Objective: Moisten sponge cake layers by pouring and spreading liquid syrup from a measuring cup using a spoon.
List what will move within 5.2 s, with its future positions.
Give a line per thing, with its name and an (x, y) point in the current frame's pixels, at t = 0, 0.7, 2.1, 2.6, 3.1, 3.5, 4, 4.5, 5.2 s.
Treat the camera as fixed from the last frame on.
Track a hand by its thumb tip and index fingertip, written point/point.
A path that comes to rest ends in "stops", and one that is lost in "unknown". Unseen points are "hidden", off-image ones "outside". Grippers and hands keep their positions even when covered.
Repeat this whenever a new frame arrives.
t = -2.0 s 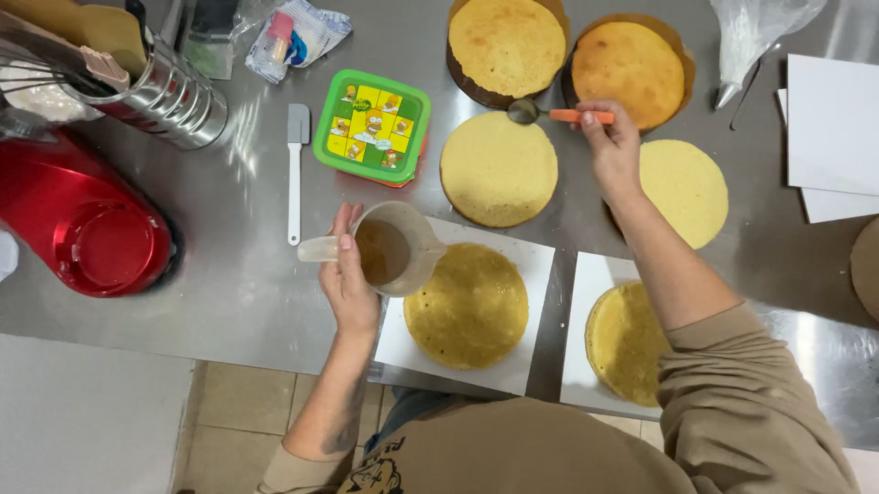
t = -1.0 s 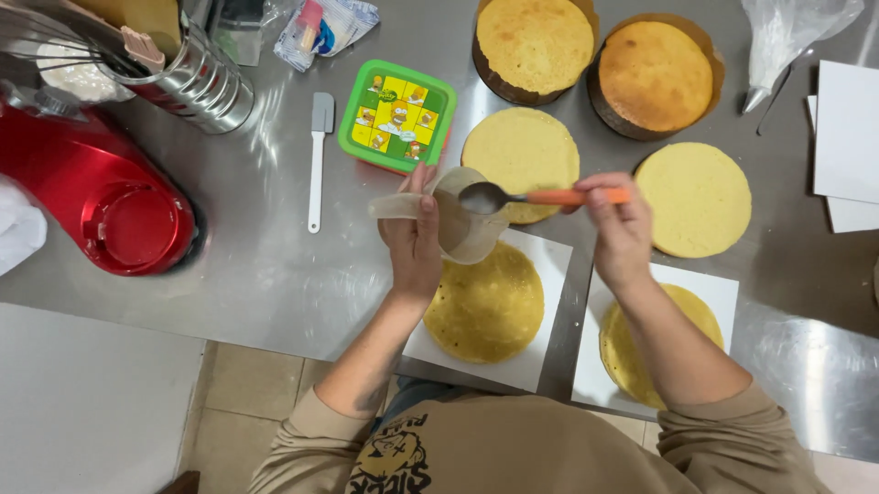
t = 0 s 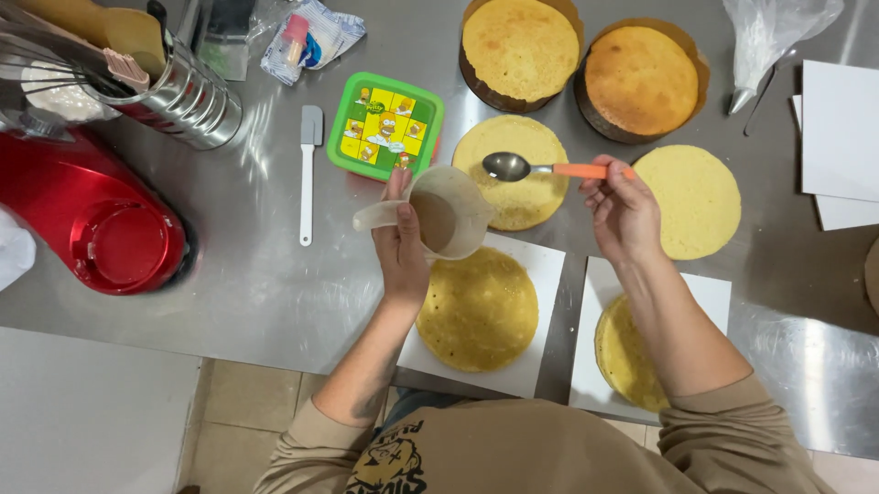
translucent plastic measuring cup: (445, 213) (424, 210) (433, 227) (437, 238) (450, 240) (470, 244) (488, 242) (462, 233) (440, 231)
metal spoon with orange handle: (560, 170) (568, 124) (539, 189) (554, 222) (590, 233) (621, 224) (515, 246) (547, 217) (584, 224)
left hand: (406, 205)/(397, 168) (376, 208)/(371, 172) (385, 224)/(381, 186) (390, 233)/(386, 193) (405, 235)/(400, 195) (431, 233)/(423, 192) (464, 232)/(448, 191) (430, 227)/(413, 191) (407, 225)/(389, 190)
right hand: (617, 165)/(601, 160) (606, 123)/(601, 119) (570, 183)/(562, 177) (576, 224)/(568, 215) (620, 243)/(612, 236) (686, 229)/(665, 217) (548, 236)/(535, 232) (602, 208)/(585, 203) (630, 216)/(619, 213)

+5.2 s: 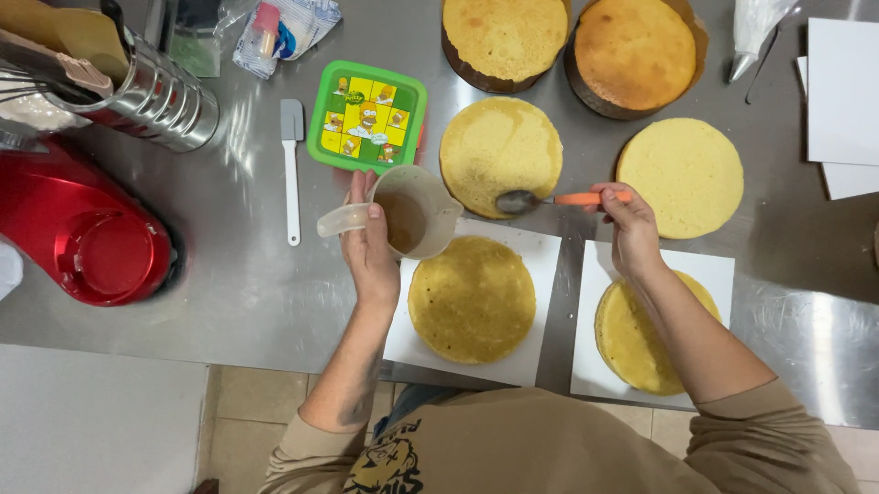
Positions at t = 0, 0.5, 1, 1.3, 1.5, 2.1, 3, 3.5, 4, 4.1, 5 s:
translucent plastic measuring cup: (411, 213) (390, 218) (394, 217) (415, 215) (433, 216) (457, 210) (428, 202) (418, 203) (412, 207) (411, 207) (442, 212)
metal spoon with orange handle: (563, 199) (519, 164) (535, 121) (536, 161) (487, 200) (500, 211) (608, 172) (591, 117) (528, 117) (520, 127) (489, 202)
left hand: (375, 208)/(356, 173) (352, 215)/(335, 181) (357, 215)/(343, 182) (382, 212)/(366, 178) (404, 214)/(386, 178) (429, 206)/(415, 166) (393, 200)/(374, 163) (379, 202)/(363, 165) (374, 205)/(357, 165) (374, 204)/(356, 166) (413, 209)/(399, 170)
right hand: (608, 189)/(598, 186) (553, 153)/(545, 149) (558, 119)/(555, 112) (587, 155)/(574, 148) (520, 199)/(511, 191) (542, 193)/(527, 197) (655, 168)/(645, 164) (631, 117)/(626, 112) (558, 110)/(552, 105) (549, 120)/(544, 114) (520, 206)/(511, 194)

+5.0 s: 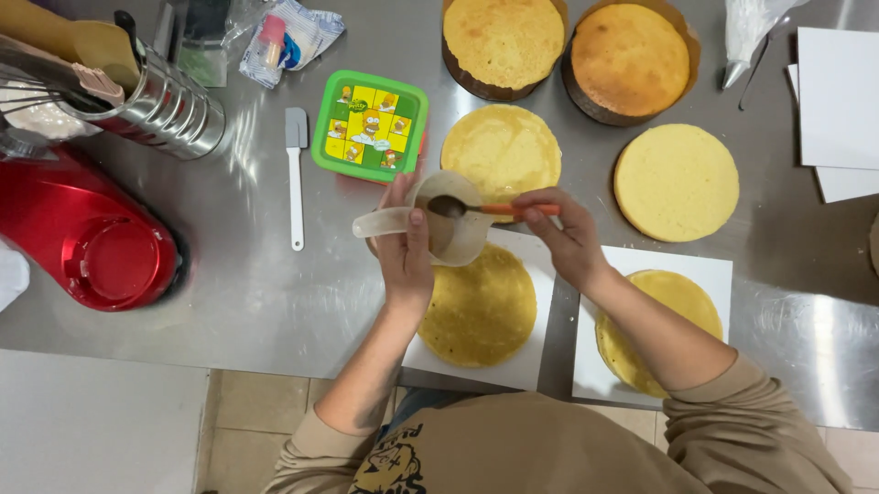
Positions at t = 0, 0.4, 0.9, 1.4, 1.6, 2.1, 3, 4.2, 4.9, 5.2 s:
translucent plastic measuring cup: (446, 218) (464, 217) (438, 204) (434, 206) (429, 206) (418, 208) (423, 213) (457, 211) (439, 205) (432, 204)
metal spoon with orange handle: (493, 209) (498, 222) (555, 168) (594, 165) (593, 148) (539, 133) (524, 184) (489, 213) (556, 159) (579, 142)
left hand: (418, 216)/(403, 177) (433, 211)/(421, 173) (401, 198)/(384, 164) (393, 202)/(379, 167) (388, 204)/(374, 168) (376, 205)/(360, 170) (382, 211)/(368, 176) (428, 207)/(413, 166) (404, 204)/(390, 169) (396, 204)/(382, 168)
right hand: (524, 212)/(515, 200) (537, 205)/(523, 204) (613, 162)/(598, 158) (636, 164)/(629, 160) (633, 149)/(628, 145) (576, 129)/(570, 125) (545, 188)/(538, 178) (528, 196)/(515, 196) (603, 152)/(593, 150) (622, 139)/(614, 135)

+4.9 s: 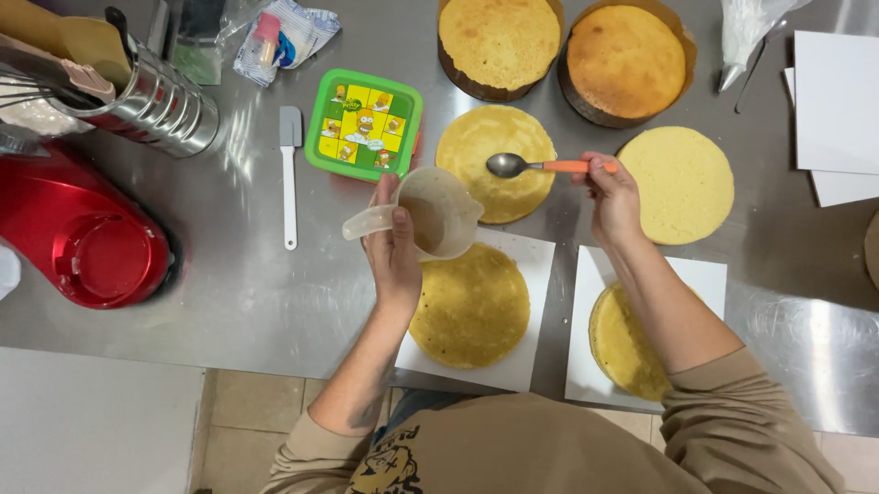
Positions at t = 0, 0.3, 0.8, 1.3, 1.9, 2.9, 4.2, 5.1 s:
translucent plastic measuring cup: (434, 214) (427, 214) (425, 214) (424, 216) (445, 219) (433, 211) (406, 217) (398, 222)
metal spoon with orange handle: (551, 166) (574, 149) (539, 147) (538, 163) (551, 188) (562, 172) (538, 163) (522, 118)
left hand: (399, 213)/(385, 178) (391, 214)/(377, 177) (388, 215)/(374, 179) (388, 216)/(375, 181) (412, 216)/(398, 179) (395, 214)/(380, 178) (365, 219)/(351, 183) (355, 225)/(341, 188)
right hand: (597, 159)/(588, 157) (616, 146)/(609, 142) (577, 141)/(571, 138) (571, 157)/(565, 151) (611, 176)/(602, 172) (620, 165)/(606, 163) (578, 156)/(571, 153) (552, 114)/(548, 109)

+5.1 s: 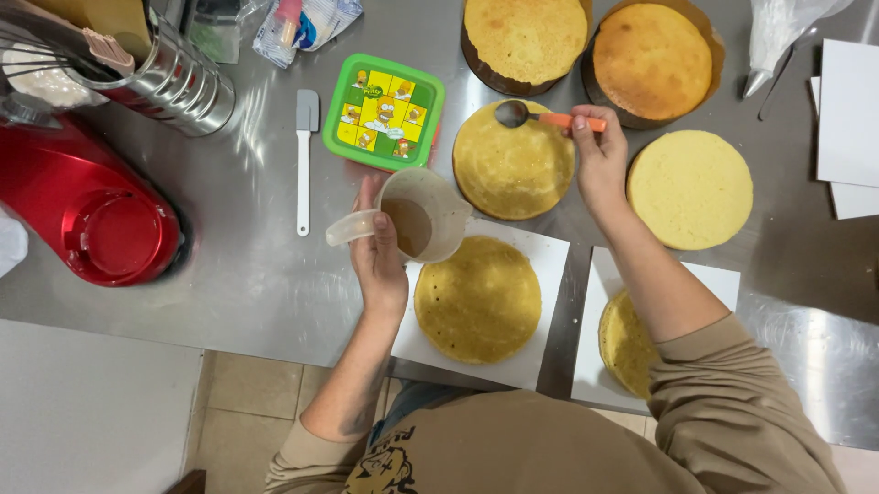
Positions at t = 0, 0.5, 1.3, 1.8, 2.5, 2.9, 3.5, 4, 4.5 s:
translucent plastic measuring cup: (420, 217) (437, 215) (470, 218) (493, 220) (447, 206) (448, 207) (446, 208) (454, 214) (498, 244)
metal spoon with orange handle: (549, 118) (566, 128) (576, 198) (531, 223) (581, 191) (622, 182) (601, 124) (622, 159) (542, 252)
left hand: (379, 218)/(365, 179) (396, 213)/(383, 174) (437, 215)/(420, 177) (460, 213)/(447, 173) (409, 205)/(393, 170) (408, 206)/(392, 170) (405, 207)/(392, 169) (414, 209)/(406, 169) (467, 232)/(460, 186)
right hand: (580, 116)/(576, 110) (587, 131)/(583, 122) (641, 198)/(626, 187) (579, 206)/(563, 205) (630, 186)/(619, 183) (667, 180)/(659, 177) (633, 125)/(628, 117) (654, 163)/(653, 155) (573, 266)/(569, 250)

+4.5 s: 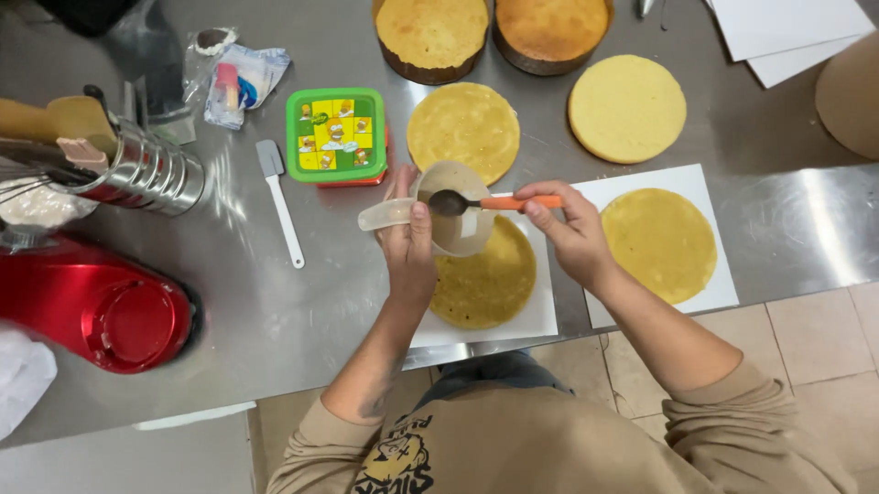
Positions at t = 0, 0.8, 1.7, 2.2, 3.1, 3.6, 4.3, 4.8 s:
translucent plastic measuring cup: (453, 209) (599, 189) (634, 169) (615, 165) (609, 172) (645, 176) (646, 170) (622, 164)
metal spoon with orange handle: (494, 203) (628, 179) (781, 153) (758, 79) (683, 132) (735, 148) (668, 174) (738, 168)
left hand: (420, 206)/(402, 169) (564, 185)/(544, 150) (601, 164)/(573, 132) (582, 162)/(554, 130) (576, 170)/(552, 136) (618, 168)/(592, 132) (623, 167)/(596, 129) (595, 161)/(570, 127)
right hand: (525, 205)/(519, 194) (693, 167)/(671, 161) (840, 151)/(830, 147) (805, 73)/(797, 70) (712, 125)/(702, 117) (800, 141)/(776, 139) (733, 159)/(714, 157) (803, 160)/(785, 158)

